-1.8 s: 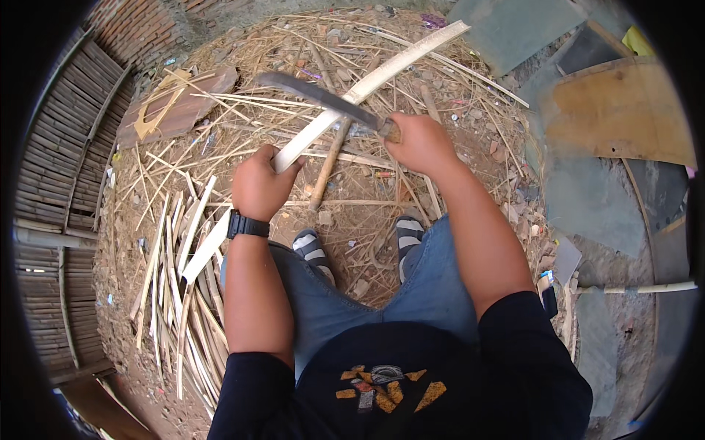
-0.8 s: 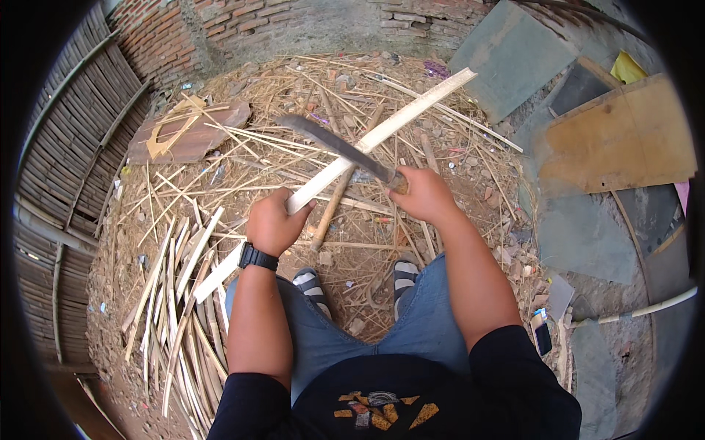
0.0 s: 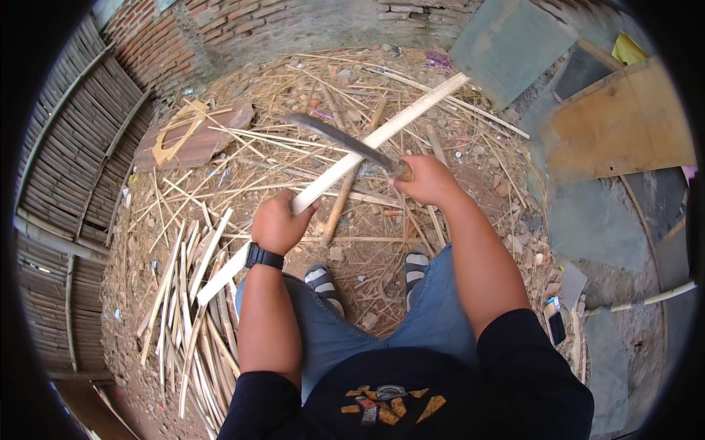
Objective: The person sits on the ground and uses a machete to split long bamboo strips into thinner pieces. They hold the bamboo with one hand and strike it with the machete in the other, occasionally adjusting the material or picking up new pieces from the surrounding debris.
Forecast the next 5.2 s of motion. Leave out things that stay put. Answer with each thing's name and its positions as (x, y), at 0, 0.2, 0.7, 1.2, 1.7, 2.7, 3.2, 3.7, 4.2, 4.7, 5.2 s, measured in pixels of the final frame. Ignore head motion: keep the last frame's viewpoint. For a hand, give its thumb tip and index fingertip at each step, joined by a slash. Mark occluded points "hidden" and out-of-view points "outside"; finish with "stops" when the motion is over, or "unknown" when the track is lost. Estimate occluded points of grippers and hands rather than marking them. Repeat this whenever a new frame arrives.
machete with wooden handle: (352, 144) (379, 117) (394, 112) (389, 119) (448, 91) (375, 158) (318, 189) (314, 202) (311, 202) (305, 202) (318, 199)
long flat bamboo strip: (342, 167) (346, 165) (343, 163) (349, 163) (348, 155) (278, 176) (233, 225) (277, 198) (281, 195) (274, 195) (290, 194)
left hand: (317, 206)/(295, 208) (319, 203)/(297, 206) (315, 202)/(292, 204) (321, 205)/(298, 201) (385, 294)/(359, 270) (174, 136)/(207, 150) (81, 225)/(122, 245) (183, 139)/(210, 170) (179, 148)/(203, 171) (173, 151)/(197, 172) (182, 147)/(205, 171)
right hand: (393, 185)/(401, 169) (409, 169)/(418, 154) (408, 163)/(421, 152) (373, 169)/(373, 167) (408, 113)/(407, 118) (385, 205)/(407, 188) (339, 242)/(351, 230) (341, 255)/(346, 236) (340, 252)/(343, 234) (340, 254)/(342, 234) (339, 248)/(344, 233)

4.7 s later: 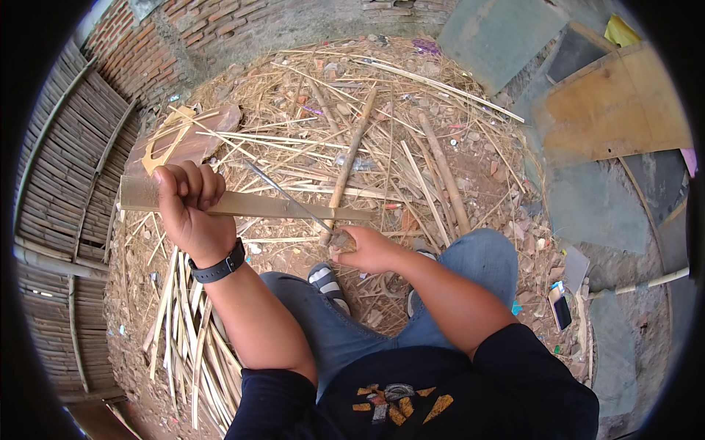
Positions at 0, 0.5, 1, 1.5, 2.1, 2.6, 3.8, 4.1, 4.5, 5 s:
machete with wooden handle: (300, 206) (312, 201) (332, 207) (319, 209) (313, 205) (327, 204) (324, 206) stops
long flat bamboo strip: (264, 207) (282, 204) (283, 203) (277, 203) (282, 202) (284, 203) (282, 204) stops
left hand: (153, 172)/(180, 191) (161, 166)/(189, 189) (168, 163)/(195, 185) (165, 167)/(189, 185) (165, 164)/(191, 184) (163, 167)/(188, 184) (160, 167)/(185, 186) stops
right hand: (340, 257)/(340, 235) (338, 250)/(342, 234) (348, 249)/(352, 236) (346, 251)/(346, 234) (348, 249)/(350, 230) stops

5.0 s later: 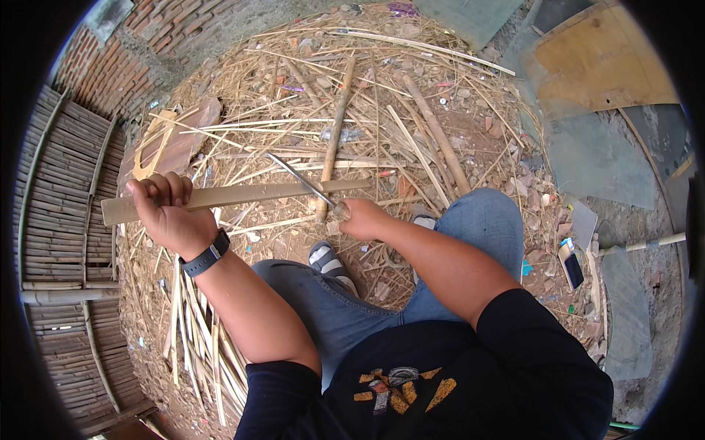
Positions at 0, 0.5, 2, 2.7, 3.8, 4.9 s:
left hand: (127, 184)/(152, 195) (137, 175)/(161, 188) stops

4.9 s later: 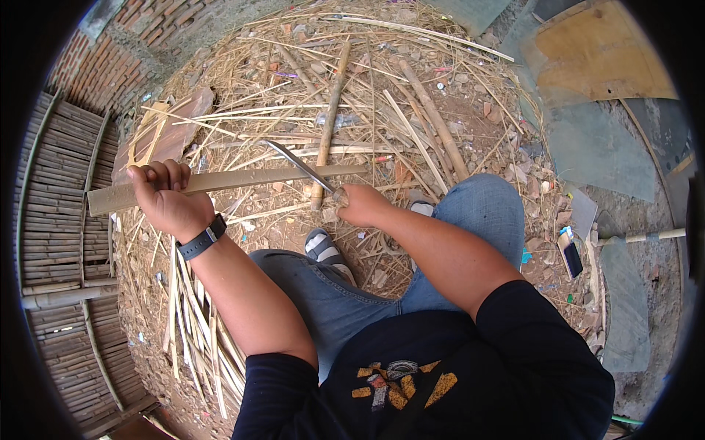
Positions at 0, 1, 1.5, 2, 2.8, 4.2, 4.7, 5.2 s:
machete with wooden handle: (308, 172) (314, 168) (298, 167) (313, 169) (302, 170) (293, 171) stops
left hand: (126, 170)/(151, 179) (130, 162)/(156, 175) (134, 161)/(159, 172) (139, 161)/(163, 176) (142, 163)/(165, 178) stops
right hand: (341, 211)/(347, 195) (348, 208)/(350, 191) (340, 207)/(341, 189) (339, 210)/(341, 190) (336, 212)/(336, 190) (331, 215)/(330, 195) stops

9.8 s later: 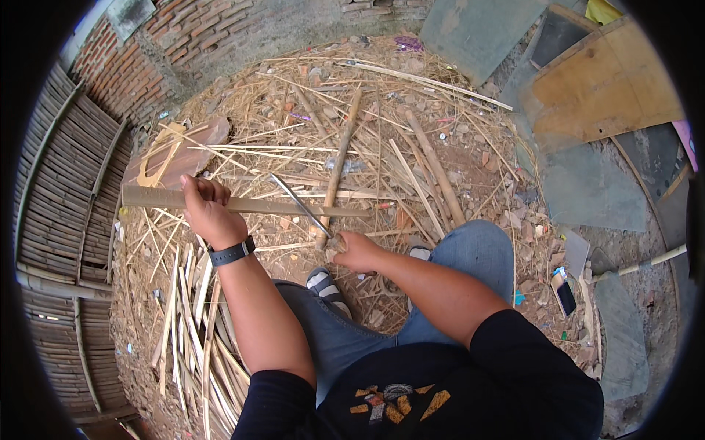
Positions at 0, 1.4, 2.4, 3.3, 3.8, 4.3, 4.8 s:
machete with wooden handle: (308, 212) (315, 209) (299, 210) stops

